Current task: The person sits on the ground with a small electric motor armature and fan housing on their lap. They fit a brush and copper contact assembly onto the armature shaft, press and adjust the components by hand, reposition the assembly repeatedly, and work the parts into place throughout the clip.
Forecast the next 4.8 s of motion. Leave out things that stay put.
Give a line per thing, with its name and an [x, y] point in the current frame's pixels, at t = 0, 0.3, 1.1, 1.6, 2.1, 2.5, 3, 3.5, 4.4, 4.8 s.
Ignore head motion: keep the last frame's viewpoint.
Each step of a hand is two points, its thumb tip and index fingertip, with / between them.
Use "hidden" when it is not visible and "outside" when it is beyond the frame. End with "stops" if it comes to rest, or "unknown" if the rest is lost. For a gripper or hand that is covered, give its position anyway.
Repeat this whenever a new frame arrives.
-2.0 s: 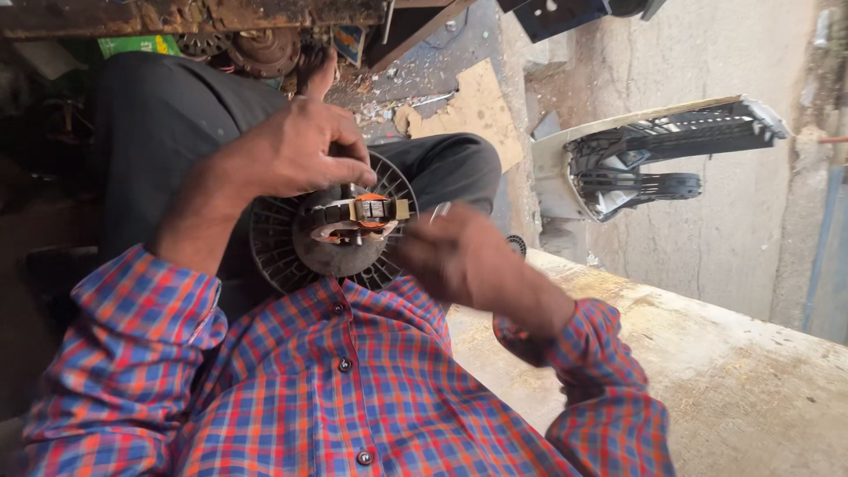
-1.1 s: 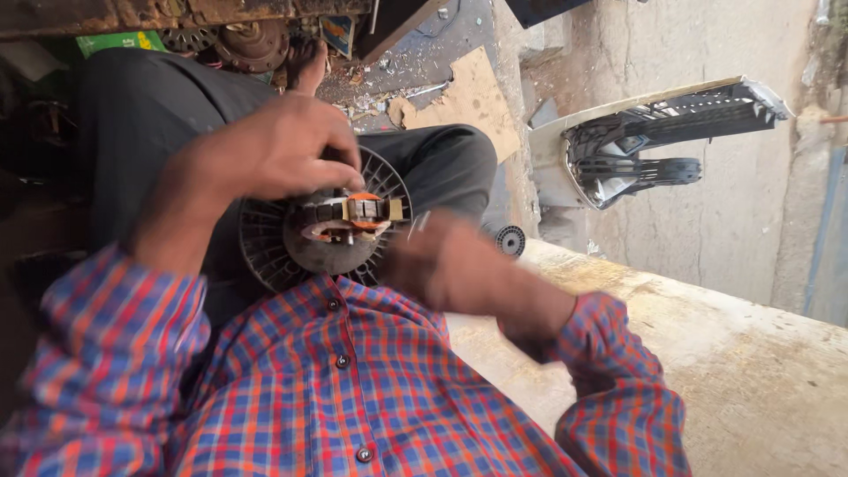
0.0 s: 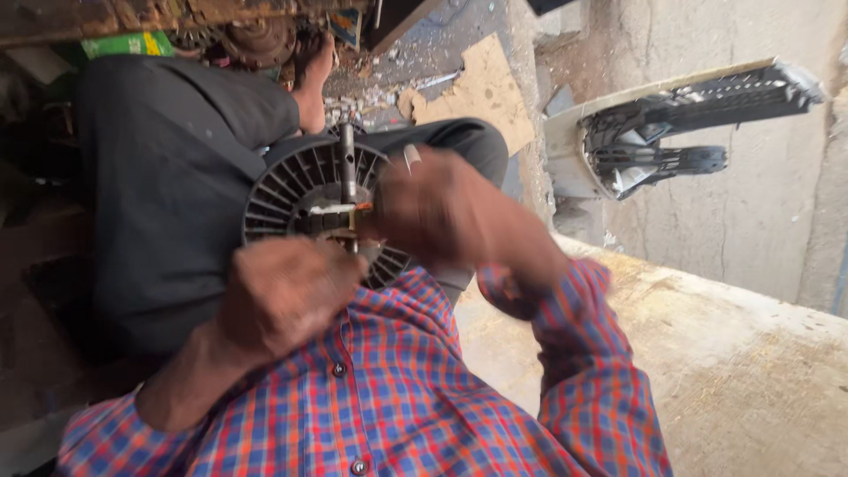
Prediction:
motor armature with copper coils and shaft: [347, 223] [352, 217] [348, 221] [334, 216] [333, 211] [337, 209] [337, 213] stops
left hand: [363, 269]/[366, 254] [327, 237]/[311, 203] [337, 242]/[345, 224] [329, 236]/[334, 206] [324, 143]/[313, 109] [317, 145]/[310, 126] [346, 181]/[340, 168] [328, 248]/[322, 244] [345, 158]/[335, 151] [348, 166]/[340, 156]
right hand: [392, 243]/[376, 230] [399, 124]/[399, 121] [381, 223]/[359, 188] [353, 187]/[315, 153] [351, 164]/[344, 154] [345, 176]/[324, 180] [389, 279]/[371, 256] [342, 158]/[336, 145] [397, 153]/[389, 149] [460, 201]/[461, 196]

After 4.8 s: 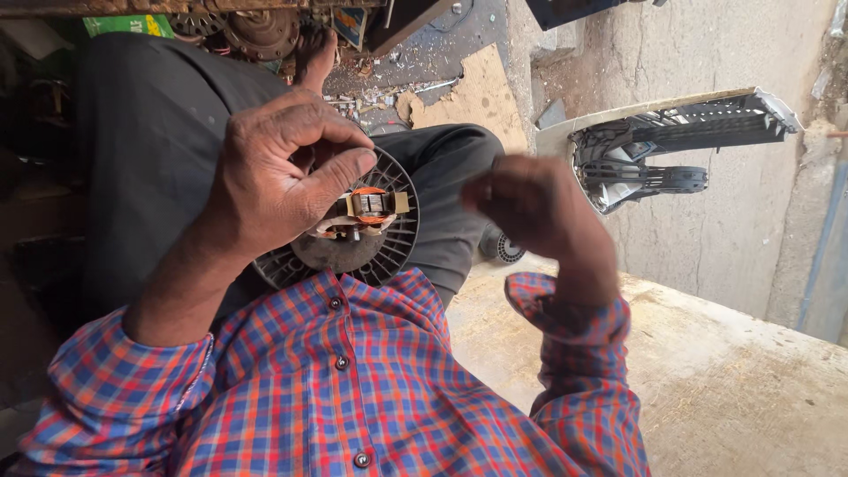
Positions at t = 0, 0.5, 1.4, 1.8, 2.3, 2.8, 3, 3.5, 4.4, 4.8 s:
motor armature with copper coils and shaft: [354, 209] [349, 210] [359, 215] [358, 213] [357, 215] [364, 225] [356, 214] [361, 219] [361, 232] [363, 227]
left hand: [366, 160]/[359, 150] [365, 155]/[354, 146] [365, 243]/[394, 225] [359, 234]/[348, 234] [370, 173]/[368, 163] [392, 173]/[387, 167] [371, 163]/[372, 156] [353, 243]/[344, 240] [362, 256]/[356, 252] [363, 261]/[376, 183]
right hand: [469, 202]/[470, 198] [423, 195]/[423, 184] [418, 274]/[410, 254] [369, 158]/[371, 152] [403, 325]/[389, 310] [444, 131]/[452, 125] [391, 295]/[383, 287] [381, 166]/[385, 163] [393, 212]/[392, 199] [388, 172]/[391, 171]

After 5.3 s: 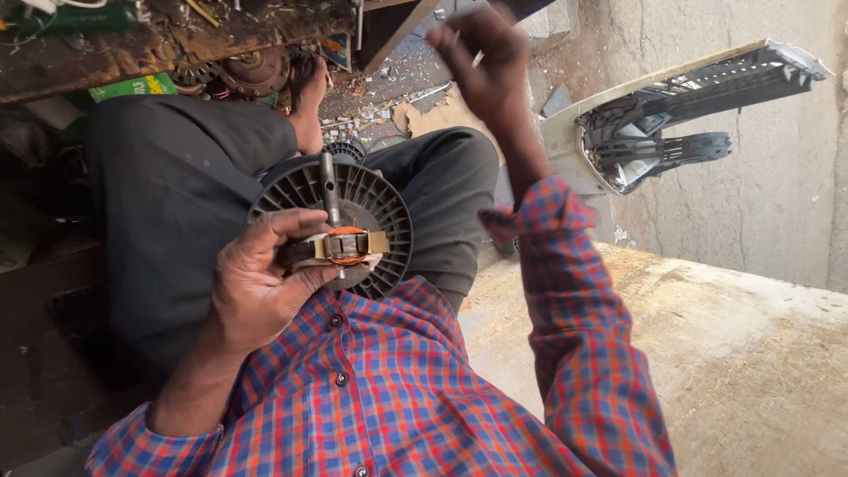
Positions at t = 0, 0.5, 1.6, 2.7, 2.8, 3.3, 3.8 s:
motor armature with copper coils and shaft: [334, 246] [333, 234] [327, 231] [338, 231] [340, 231] [328, 228] [338, 233]
left hand: [333, 266]/[320, 219] [343, 254]/[326, 199] [339, 167]/[339, 160] [347, 257]/[345, 250] [349, 244]/[339, 236] [347, 275]/[363, 253] [363, 260]/[354, 247]
right hand: [438, 43]/[446, 44] [372, 204]/[349, 193] [384, 350]/[381, 336] [370, 174]/[360, 162] [383, 158]/[376, 151] [388, 301]/[362, 283] [374, 202]/[365, 194]

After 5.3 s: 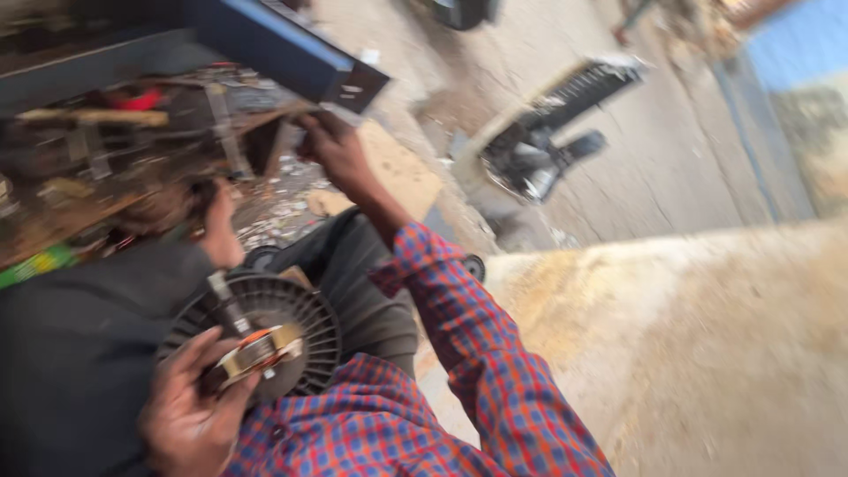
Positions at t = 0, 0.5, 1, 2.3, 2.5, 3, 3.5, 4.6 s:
left hand: [255, 374]/[214, 330] [151, 316]/[120, 294] [195, 300]/[189, 275] [180, 301]/[149, 268] [182, 301]/[158, 265] [191, 290]/[172, 256] [195, 298]/[194, 272] [173, 272]/[196, 250]
right hand: [300, 108]/[287, 113] [290, 150]/[309, 116] [300, 239]/[298, 231] [295, 214]/[269, 190] [292, 205]/[268, 184] [283, 197]/[268, 181] [283, 210]/[270, 186] [336, 213]/[328, 172]

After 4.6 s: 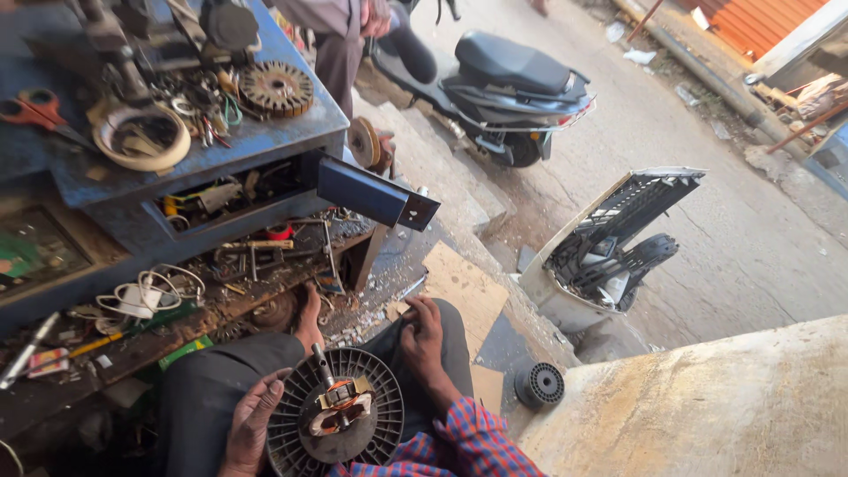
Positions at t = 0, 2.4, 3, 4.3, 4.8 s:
left hand: [288, 361]/[304, 347] outside [340, 433]/[328, 423] [347, 379]/[337, 379] [363, 457]/[359, 452]

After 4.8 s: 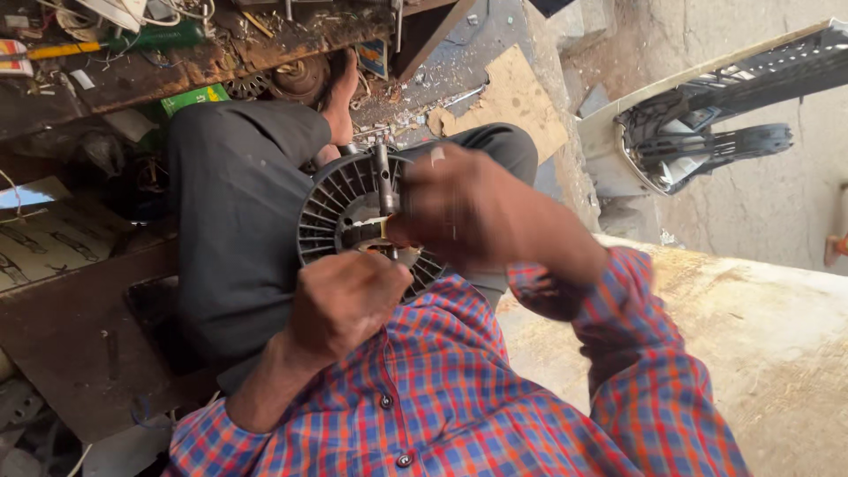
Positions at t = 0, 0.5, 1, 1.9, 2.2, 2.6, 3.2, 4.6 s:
left hand: [402, 279]/[400, 274] [411, 191]/[400, 173] [396, 210]/[381, 205] [413, 195]/[407, 180] [400, 289]/[405, 276] [420, 195]/[405, 187] [380, 261]/[379, 253] [410, 208]/[408, 200]
right hand: [436, 237]/[425, 227] [442, 261]/[435, 251] [435, 149]/[434, 141] [441, 254]/[439, 245] [447, 268]/[440, 260] [459, 179]/[455, 165] [415, 192]/[411, 186] [449, 325]/[426, 305]

